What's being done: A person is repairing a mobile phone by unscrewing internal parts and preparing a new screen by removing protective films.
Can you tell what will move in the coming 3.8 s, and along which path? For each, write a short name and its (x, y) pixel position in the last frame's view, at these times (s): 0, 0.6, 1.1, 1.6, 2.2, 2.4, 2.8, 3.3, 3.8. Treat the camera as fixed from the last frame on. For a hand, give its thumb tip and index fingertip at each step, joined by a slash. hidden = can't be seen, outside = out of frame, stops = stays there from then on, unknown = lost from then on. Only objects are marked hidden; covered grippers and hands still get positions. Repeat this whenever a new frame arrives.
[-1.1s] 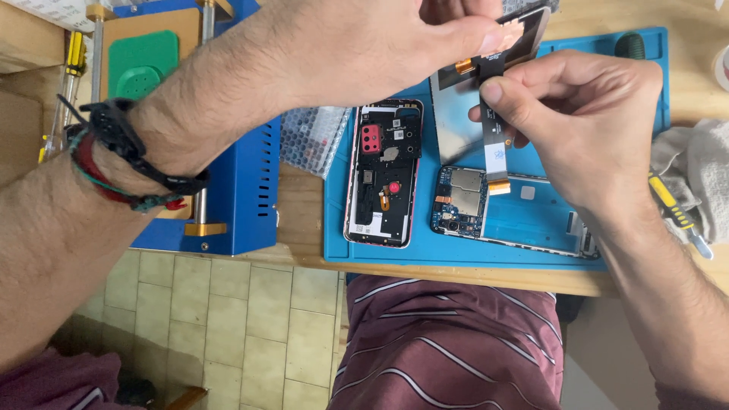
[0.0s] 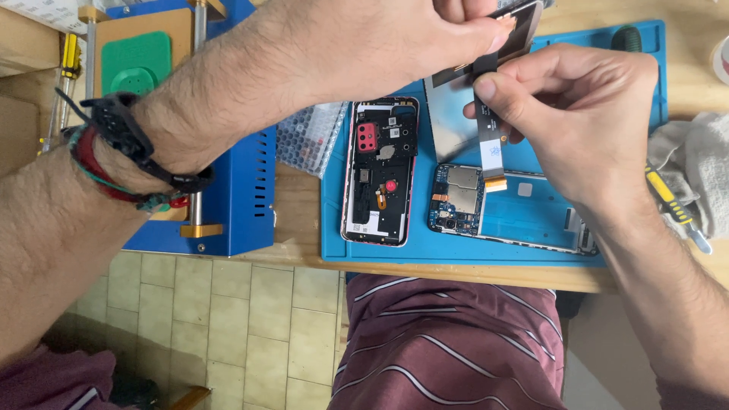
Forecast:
replacement phone screen with flex cable: (473, 83) (471, 80) (472, 82) (526, 63) (505, 102) (487, 124) (487, 140) (493, 140) (486, 143)
left hand: (504, 26)/(459, 48) (503, 21)/(458, 52) (485, 38)/(469, 33) unknown
right hand: (477, 77)/(492, 93) (493, 72)/(507, 99) (496, 23)/(502, 13) outside (537, 10)/(546, 13) (515, 36)/(525, 35) (501, 46)/(514, 44) (503, 48)/(508, 44) (500, 51)/(507, 49)

